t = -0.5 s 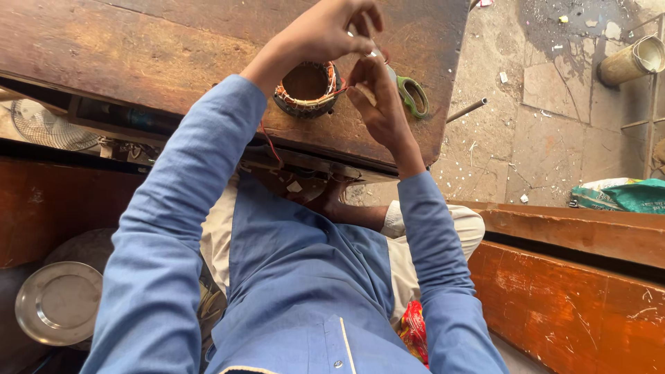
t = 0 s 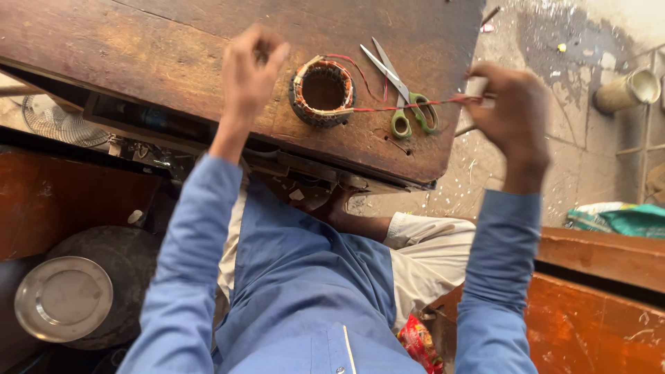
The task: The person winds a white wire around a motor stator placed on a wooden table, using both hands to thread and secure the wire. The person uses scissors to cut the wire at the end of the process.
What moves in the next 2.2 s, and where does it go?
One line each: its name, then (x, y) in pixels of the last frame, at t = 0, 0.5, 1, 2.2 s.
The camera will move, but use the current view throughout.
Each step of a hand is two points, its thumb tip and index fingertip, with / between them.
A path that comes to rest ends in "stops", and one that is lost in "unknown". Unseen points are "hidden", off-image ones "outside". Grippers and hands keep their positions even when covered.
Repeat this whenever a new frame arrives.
round motor stator with red lead wires: (322, 93) (318, 90) (266, 58) outside
left hand: (289, 46)/(282, 44) (273, 93)/(270, 91) (266, 181)/(266, 181) (319, 155)/(326, 147)
right hand: (461, 96)/(469, 79) (343, 136)/(316, 47) (286, 86)/(288, 31) (318, 159)/(317, 138)

